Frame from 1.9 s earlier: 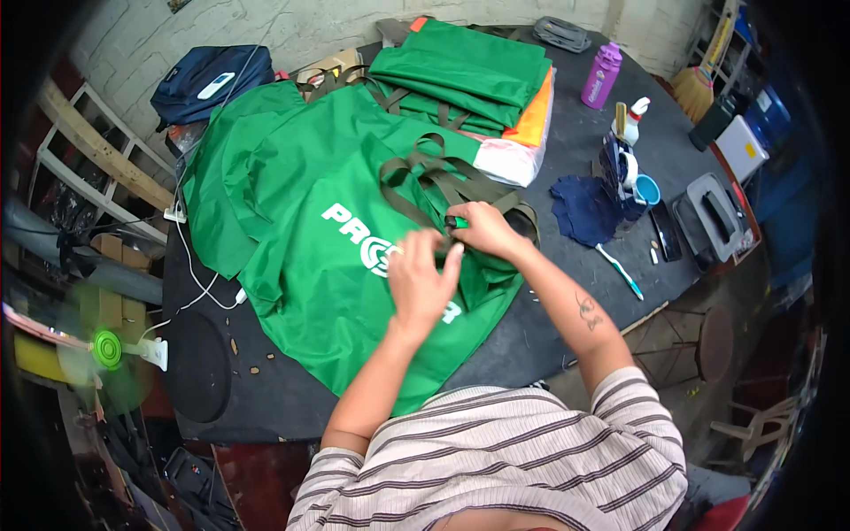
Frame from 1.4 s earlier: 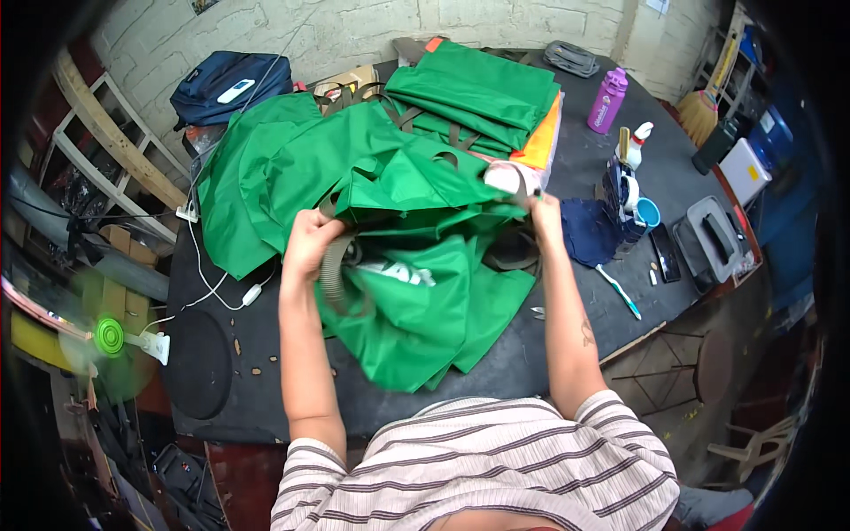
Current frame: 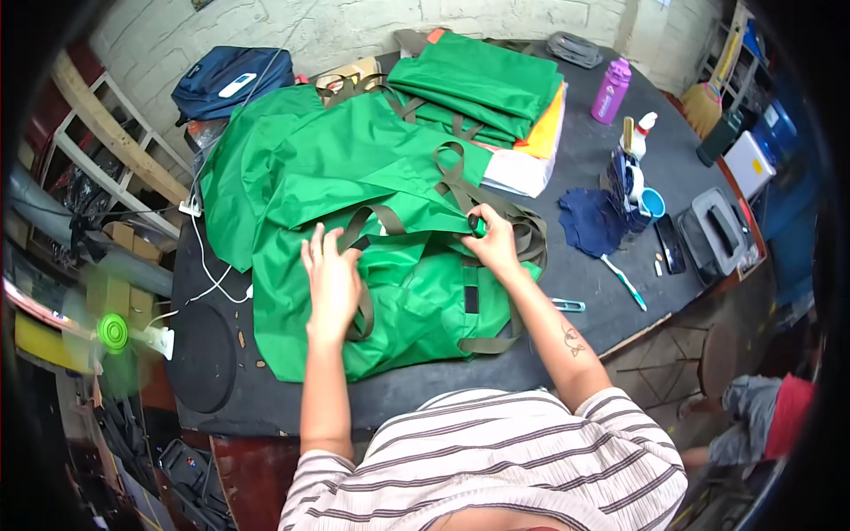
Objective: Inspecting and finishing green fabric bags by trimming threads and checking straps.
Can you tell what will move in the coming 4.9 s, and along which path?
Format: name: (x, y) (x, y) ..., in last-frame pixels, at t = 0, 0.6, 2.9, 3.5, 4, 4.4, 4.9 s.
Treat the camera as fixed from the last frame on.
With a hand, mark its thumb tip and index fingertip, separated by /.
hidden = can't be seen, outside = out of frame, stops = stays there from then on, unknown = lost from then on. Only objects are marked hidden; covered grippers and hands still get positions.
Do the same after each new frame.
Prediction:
green fabric bag with white logo and olive straps: (392, 292) (380, 311) (350, 326) stops
green lighter: (478, 227) (565, 258) (579, 269) stops
teal thread snips: (564, 305) (564, 305) (415, 234) (427, 227) (413, 237) (421, 230) (408, 234)
left hand: (354, 262)/(360, 252) (424, 265)/(435, 228) (394, 234)/(401, 235) (399, 243)/(391, 230) (411, 247)/(403, 235) (392, 240)/(395, 241) (394, 240)/(397, 242)
right hand: (461, 234)/(471, 218) (553, 258)/(564, 244) (435, 246)/(437, 226) (419, 241)/(427, 219) (423, 246)/(422, 237) (435, 243)/(442, 224) (430, 242)/(432, 226)

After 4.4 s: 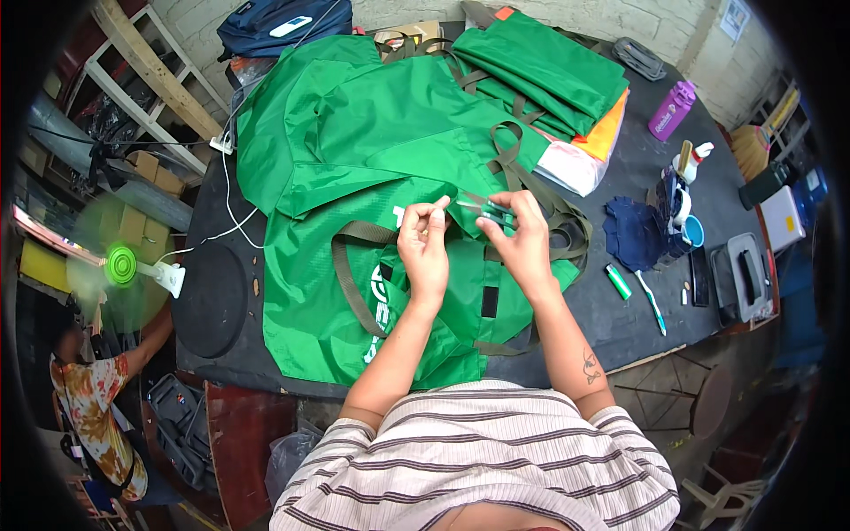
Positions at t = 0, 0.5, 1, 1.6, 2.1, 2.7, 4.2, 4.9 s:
green fabric bag with white logo and olive straps: (379, 295) (378, 293) (379, 293) (385, 290) (388, 289) (387, 288) (385, 289) (395, 288)
teal thread snips: (489, 210) (476, 211) (509, 202) (514, 213) (517, 219) (521, 224) (510, 229) (603, 288)
left hand: (439, 210)/(442, 212) (442, 211)/(444, 214) (430, 210)/(434, 218) (479, 239)/(469, 233) (490, 223)/(495, 207) (483, 221)/(480, 219) (481, 214)/(481, 207) (469, 214)/(482, 202)
right hand: (484, 222)/(495, 204) (480, 220)/(486, 204) (493, 213)/(510, 194) (492, 217)/(491, 206) (498, 220)/(508, 211) (518, 236)/(530, 220) (497, 238)/(504, 222) (595, 285)/(608, 280)

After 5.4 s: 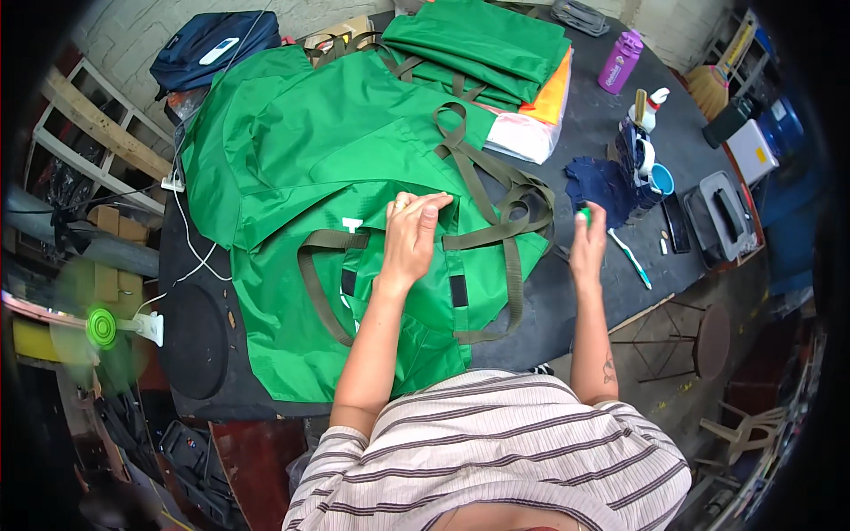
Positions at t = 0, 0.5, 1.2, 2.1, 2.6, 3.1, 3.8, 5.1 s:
green lighter: (584, 215) (470, 233) (460, 236) (461, 234) (460, 228) (459, 227) (447, 236) (438, 246)
left hand: (434, 206)/(448, 201) (461, 221)/(457, 211) (445, 221)/(455, 207) (443, 213)/(461, 208) (435, 211)/(456, 205) unknown
right hand: (574, 218)/(580, 210) (454, 239)/(471, 231) (452, 240)/(466, 229) (449, 237)/(463, 226) (450, 232)/(463, 221) (449, 231)/(462, 222) (431, 240)/(448, 229) (428, 250)/(441, 236)

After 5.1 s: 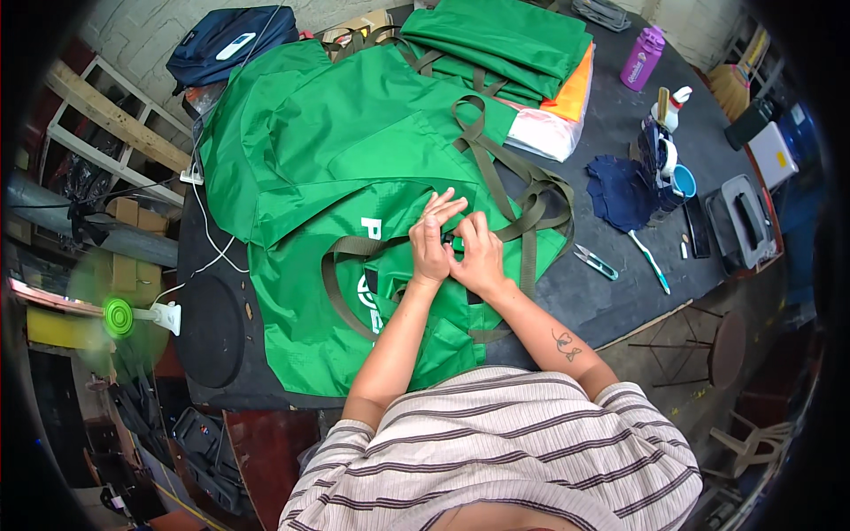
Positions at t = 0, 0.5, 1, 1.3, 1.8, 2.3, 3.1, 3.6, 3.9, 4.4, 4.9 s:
green lighter: (456, 244) (480, 235) (477, 232) (477, 233) (478, 232) (486, 220) (486, 201) (502, 199) (488, 203) (487, 209) (500, 181)
left hand: (425, 216)/(462, 203) (443, 217)/(468, 203) (458, 218)/(470, 199) (458, 218)/(467, 198) (458, 219)/(465, 198) (464, 218)/(463, 197) (463, 217)/(464, 199) (463, 222)/(459, 197) (460, 212)/(463, 178) (455, 211)/(461, 184) (446, 187)/(442, 143)
right hand: (446, 247)/(459, 233) (464, 235)/(483, 227) (468, 233)/(484, 225) (468, 234)/(483, 226) (470, 232)/(485, 224) (471, 216)/(489, 212) (476, 199)/(490, 191) (485, 195)/(501, 191) (471, 203)/(478, 198) (475, 205)/(492, 199) (473, 181)/(481, 188)

